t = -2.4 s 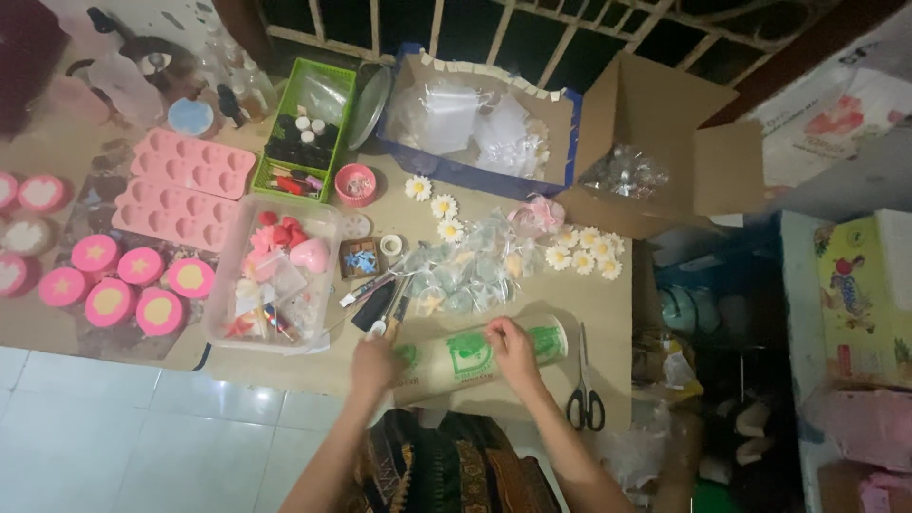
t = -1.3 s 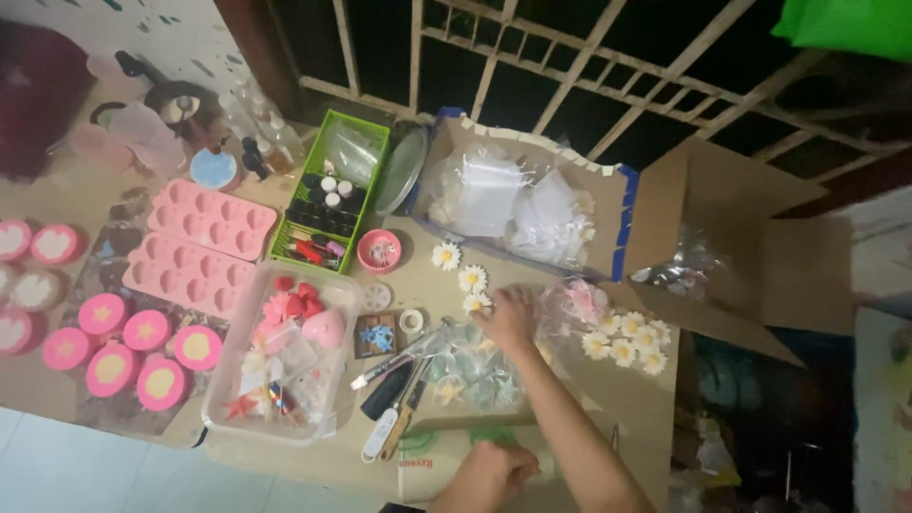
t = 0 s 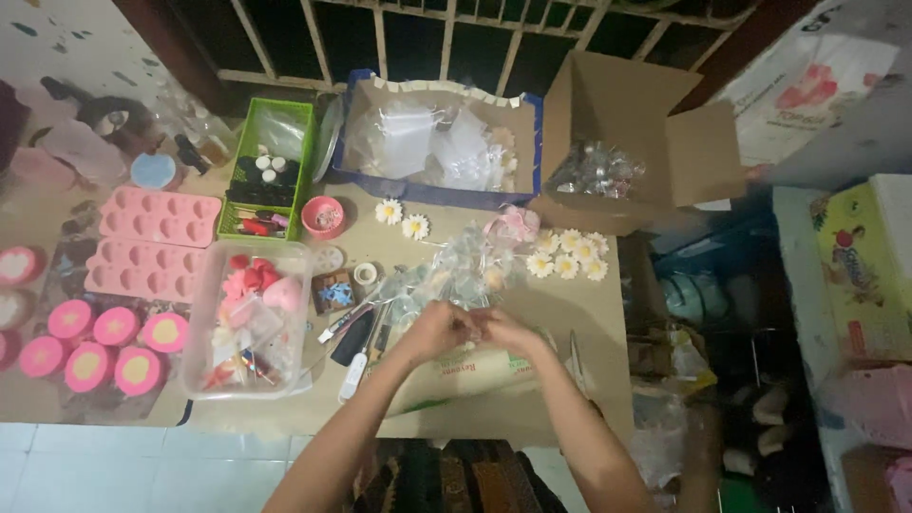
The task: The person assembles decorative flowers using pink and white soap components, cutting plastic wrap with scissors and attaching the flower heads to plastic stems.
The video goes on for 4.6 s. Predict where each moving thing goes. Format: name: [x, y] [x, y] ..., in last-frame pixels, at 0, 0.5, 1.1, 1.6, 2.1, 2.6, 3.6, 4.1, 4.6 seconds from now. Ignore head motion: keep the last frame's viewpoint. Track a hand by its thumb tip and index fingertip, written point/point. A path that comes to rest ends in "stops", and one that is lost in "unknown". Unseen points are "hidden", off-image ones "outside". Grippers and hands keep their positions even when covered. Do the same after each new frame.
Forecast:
black-handled scissors: [579, 373] [579, 373] [579, 373] [579, 373] [579, 373] [579, 373] [570, 360] [573, 362] [529, 391]
left hand: [470, 335]/[479, 328] [459, 315]/[464, 313] [462, 328]/[460, 330] [453, 333]/[458, 330] [464, 351]/[454, 343] [464, 347]/[459, 347] [463, 341]/[459, 342] [462, 349]/[460, 350] [452, 330]/[452, 322]
right hand: [467, 328]/[461, 328] [483, 306]/[447, 331] [466, 366]/[461, 330] [467, 358]/[461, 342] [468, 365]/[465, 334] [554, 346]/[563, 333] [592, 388]/[593, 345] [599, 386]/[592, 351] [553, 419]/[557, 391]

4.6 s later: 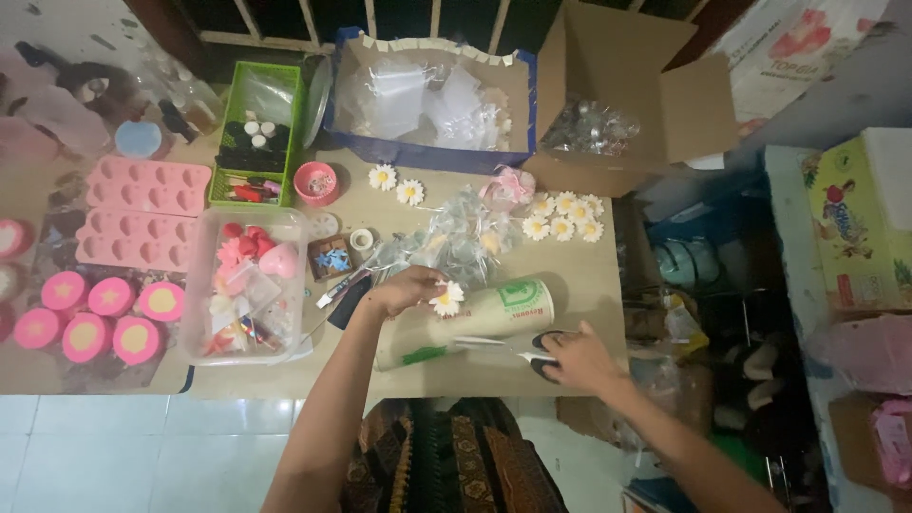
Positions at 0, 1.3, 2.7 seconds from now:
black-handled scissors: [522, 348] [546, 353] [682, 379]
white daisy soap flower: [446, 298] [500, 223] [708, 287]
left hand: [444, 288]/[444, 282] [489, 216]/[491, 215] [719, 258]/[725, 260]
right hand: [545, 372]/[549, 345] [533, 370]/[546, 364] [714, 280]/[701, 264]

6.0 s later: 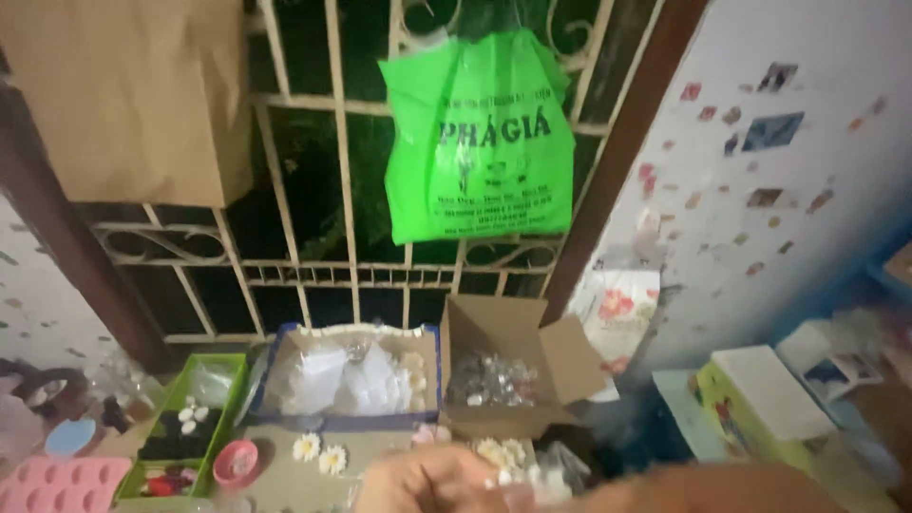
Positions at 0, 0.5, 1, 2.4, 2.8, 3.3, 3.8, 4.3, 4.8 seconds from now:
white daisy soap flower: [530, 484] [529, 464] [488, 423] outside [433, 496] [424, 471] [432, 478] [451, 489] [459, 493]
left hand: [489, 482]/[494, 475] [501, 459]/[484, 462] [472, 403]/[473, 405] [427, 473]/outside [432, 503]/[448, 497] [432, 480]/[417, 477] [427, 484]/[428, 468] [445, 493]/[444, 467] [464, 499]/[448, 462]

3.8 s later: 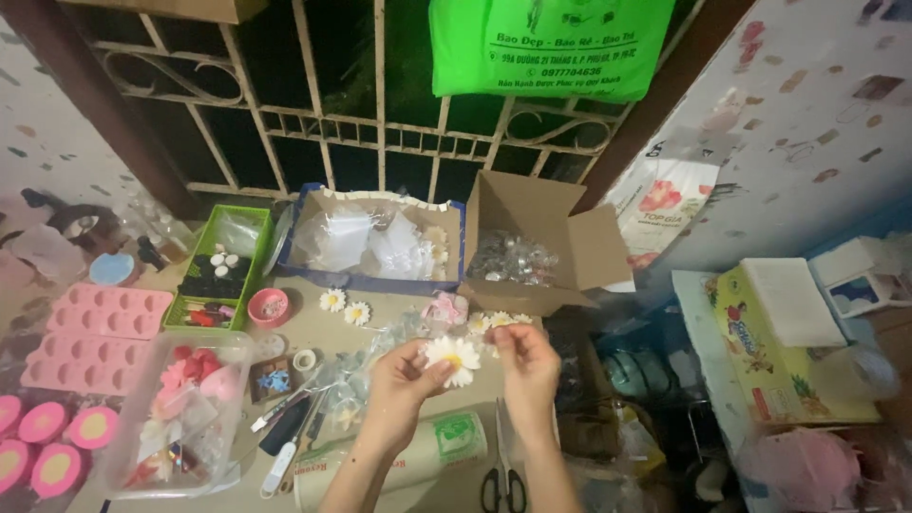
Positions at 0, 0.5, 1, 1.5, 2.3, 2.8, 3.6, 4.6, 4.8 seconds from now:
white daisy soap flower: [453, 361] [469, 372] [477, 376] [487, 363] [486, 380] [491, 386] [492, 388] [473, 396] [473, 385]
left hand: [449, 365]/[450, 351] [465, 375]/[466, 353] [483, 382]/[469, 348] [490, 374]/[465, 329] [490, 391]/[485, 349] [494, 409]/[504, 384] [488, 388]/[497, 366] [480, 396]/[479, 385] [479, 393]/[473, 386]
right hand: [502, 332]/[499, 334] [473, 361]/[457, 353] [501, 372]/[494, 366] [503, 377]/[518, 337] [494, 361]/[477, 360] [493, 377]/[475, 389] [531, 384]/[532, 370] [480, 414]/[483, 405] [474, 407]/[486, 369]

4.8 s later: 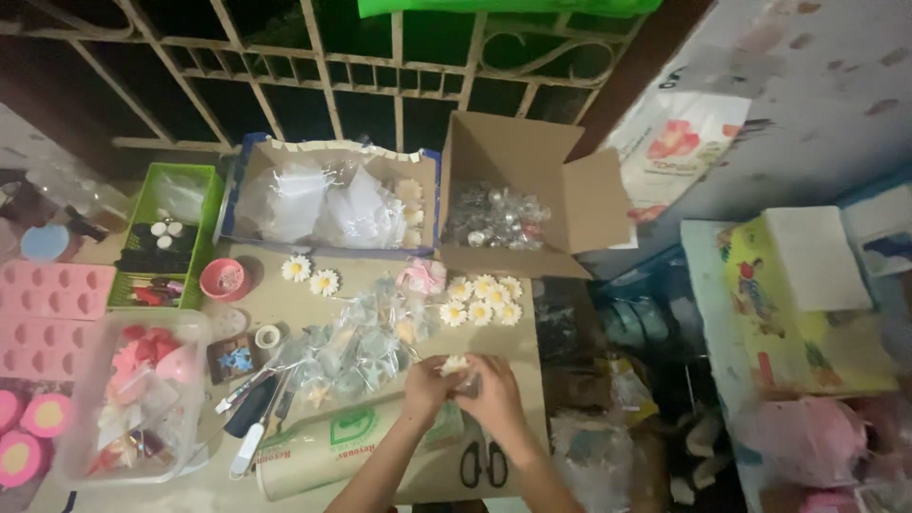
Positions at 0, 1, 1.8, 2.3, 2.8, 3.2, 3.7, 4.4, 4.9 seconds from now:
roll of plastic wrap: [353, 446] [361, 428] [372, 436] [378, 452] [296, 448] [305, 425] [348, 439] [353, 453] [353, 453]
white daisy soap flower: [323, 282] [323, 282] [323, 282] [323, 282] [323, 282] [318, 278] [344, 337] [336, 387] [332, 412]
left hand: [464, 375]/[458, 365] [247, 477]/[249, 477] [315, 428]/[309, 426] [315, 412]/[314, 408] [305, 397]/[319, 380] [296, 410]/[324, 390] [301, 413]/[307, 410] [309, 405]/[312, 404] [300, 408]/[307, 401]
right hand: [456, 395]/[469, 354] [457, 363]/[459, 380] [460, 382]/[454, 384] [474, 398]/[468, 404] [346, 303]/[350, 296] [305, 292]/[327, 266] [318, 357]/[345, 313] [328, 398]/[321, 391] [346, 377]/[335, 387]

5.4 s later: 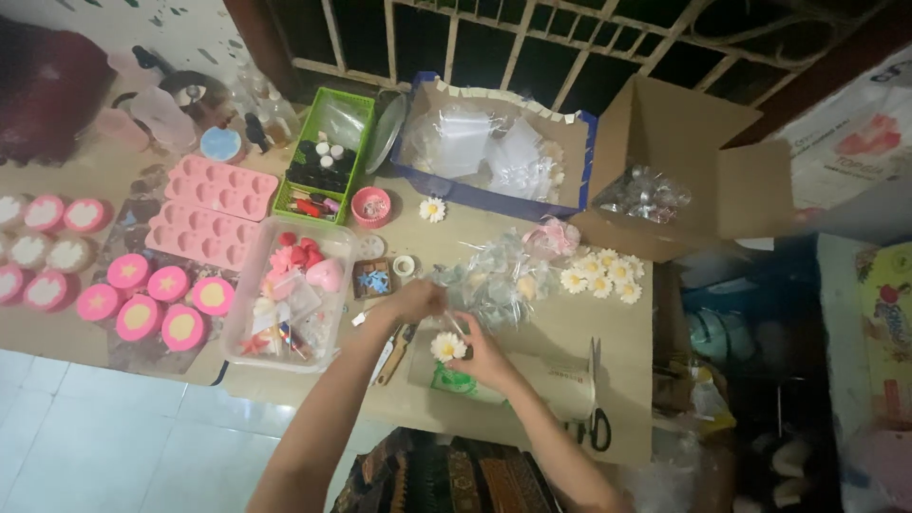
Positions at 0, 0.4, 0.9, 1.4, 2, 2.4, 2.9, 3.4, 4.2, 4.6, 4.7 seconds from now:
black-handled scissors: [594, 405] [594, 405] [594, 405] [595, 412] [594, 452] [510, 428] [554, 397] [517, 384] [626, 417] [618, 434] [618, 434]
white daisy soap flower: [447, 346] [449, 342] [452, 336] [451, 350] [455, 351] [452, 350] [450, 355] [454, 348] [494, 296] [594, 313] [615, 320]
left hand: [439, 313]/[439, 312] [443, 323]/[445, 318] [453, 341]/[449, 332] [455, 339]/[449, 345] [457, 342]/[449, 348] [454, 336]/[451, 344] [452, 343]/[449, 349] [455, 336]/[449, 344] [483, 287]/[490, 290] [602, 301]/[609, 312] [623, 307]/[628, 319]
right hand: [447, 369]/[452, 319] [450, 354]/[449, 330] [461, 352]/[466, 332] [588, 435]/[598, 423] [597, 467]/[585, 466] [530, 429]/[504, 454] [553, 423]/[569, 387] [536, 406]/[537, 372] [602, 433]/[619, 439] [618, 400]/[621, 398] [642, 375]/[633, 366]

